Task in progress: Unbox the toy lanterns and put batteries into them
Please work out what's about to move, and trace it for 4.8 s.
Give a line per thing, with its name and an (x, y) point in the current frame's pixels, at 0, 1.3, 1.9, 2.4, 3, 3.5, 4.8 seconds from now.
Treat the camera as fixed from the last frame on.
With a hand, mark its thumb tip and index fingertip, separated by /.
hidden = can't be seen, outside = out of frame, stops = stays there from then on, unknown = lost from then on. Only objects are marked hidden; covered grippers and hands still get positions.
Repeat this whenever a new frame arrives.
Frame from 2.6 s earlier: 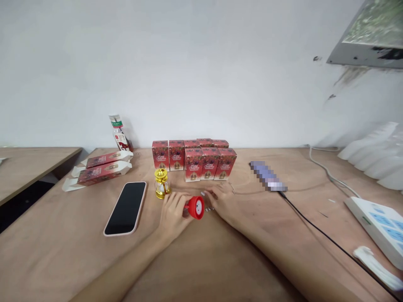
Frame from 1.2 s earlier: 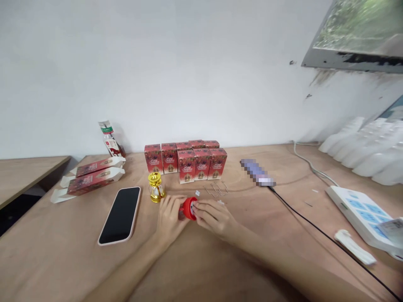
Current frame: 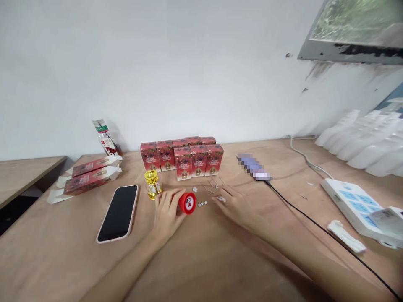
red toy lantern: (184, 203) (191, 208) (194, 205) (193, 204) (194, 204) (192, 202) (168, 179)
left hand: (184, 203)/(185, 191) (189, 209)/(191, 197) (187, 208)/(189, 201) (186, 207)/(188, 200) (187, 207)/(187, 199) (185, 205)/(187, 197) (183, 183)/(183, 186)
right hand: (215, 196)/(216, 200) (201, 208)/(198, 210) (202, 205)/(201, 209) (200, 206)/(199, 206) (200, 204)/(200, 204) (200, 202)/(198, 202) (195, 207)/(193, 207)

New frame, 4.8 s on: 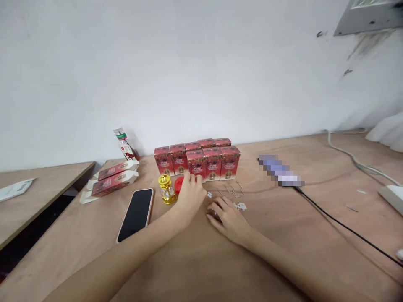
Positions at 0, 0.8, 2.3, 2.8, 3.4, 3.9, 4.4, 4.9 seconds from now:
red toy lantern: (179, 185) (167, 191) stops
red Christmas lantern box: (196, 164) (196, 164) (201, 223) (200, 224) (210, 217) (204, 218) (202, 220) (204, 232)
left hand: (197, 187)/(197, 190) (181, 186)/(186, 182) (182, 228)/(174, 218) (180, 230)/(176, 221) (167, 220)/(171, 219) (161, 225)/(157, 213) (180, 237)/(185, 236) (176, 232)/(178, 228)
right hand: (210, 213)/(208, 213) (210, 213)/(209, 216) (219, 217)/(216, 195) (222, 219)/(217, 198) (232, 207)/(223, 194) (227, 211)/(223, 194) (226, 221)/(223, 199) (228, 251)/(231, 218)

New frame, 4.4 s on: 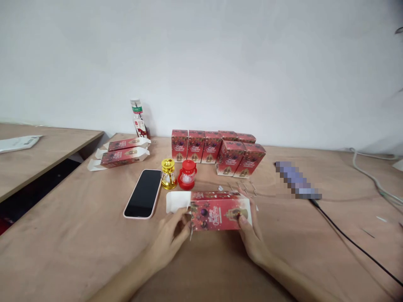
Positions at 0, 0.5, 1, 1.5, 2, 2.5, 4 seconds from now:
red Christmas lantern box: (219, 211) (220, 224) (311, 183) (247, 130) (242, 115) (237, 111) (202, 150)
large gold toy lantern: hidden hidden (226, 198) (209, 194) (217, 197) stops
left hand: (190, 222)/(194, 223) (187, 217)/(189, 214) (210, 189)/(221, 182) (215, 186)/(216, 175) (231, 140)/(216, 111) (229, 157)/(215, 150) (179, 158)/(202, 117)
right hand: (241, 217)/(238, 195) (238, 246)/(250, 215) (293, 205)/(300, 196) (260, 130)/(246, 133) (248, 108)/(234, 119) (239, 118)/(236, 119) (233, 133)/(219, 130)

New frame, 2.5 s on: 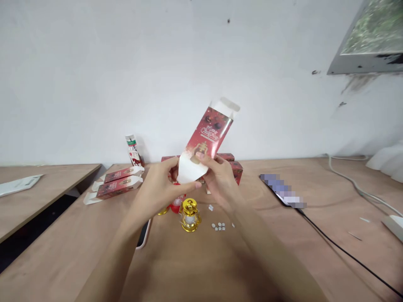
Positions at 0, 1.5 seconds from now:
red Christmas lantern box: (207, 143) (184, 176)
left hand: (198, 181)/(189, 176) (156, 187)/(167, 160)
right hand: (198, 154)/(200, 152) (193, 165)/(189, 161)

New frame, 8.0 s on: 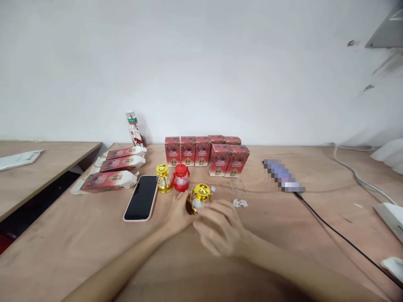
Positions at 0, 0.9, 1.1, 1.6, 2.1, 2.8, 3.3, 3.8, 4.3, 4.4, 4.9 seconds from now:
large gold toy lantern: (199, 200) (194, 197) (195, 198) (195, 195) (194, 193) (186, 200) (196, 212) (193, 207) stops
thin wire lantern handle: hidden (220, 185) (222, 187) (223, 191) (246, 187) stops
left hand: (198, 212)/(194, 199) (194, 201)/(184, 196) (192, 201)/(187, 198) (192, 198)/(187, 192) (191, 195)/(185, 191) (193, 204)/(181, 188) (196, 211)/(202, 202) (194, 210)/(197, 196) (197, 212)/(198, 199) stops
right hand: (201, 227)/(196, 219) (226, 184)/(222, 186) (218, 184)/(215, 189) (220, 187)/(218, 193) (255, 187)/(254, 189) (224, 207)/(219, 207) (205, 210)/(203, 212) (214, 183)/(213, 188) (206, 214)/(202, 213) (205, 214)/(202, 212) (206, 213)/(200, 217)

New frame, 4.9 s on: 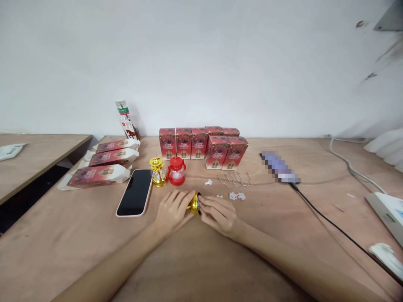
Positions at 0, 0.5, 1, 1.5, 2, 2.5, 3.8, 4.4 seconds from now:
large gold toy lantern: (191, 203) (190, 200) (191, 202) (194, 205) (193, 203) (193, 204) (186, 199) (184, 208)
left hand: (193, 207)/(196, 193) (194, 204)/(193, 191) (194, 205)/(193, 192) (196, 209)/(195, 192) (194, 205)/(196, 191) (194, 206)/(192, 198) (186, 196)/(182, 184) (190, 197)/(190, 198)
right hand: (202, 208)/(196, 211) (221, 204)/(217, 208) (237, 201)/(235, 200) (226, 207)/(223, 207) (204, 203)/(200, 203) (205, 203)/(201, 203) (207, 207)/(197, 196) (204, 214)/(197, 208)

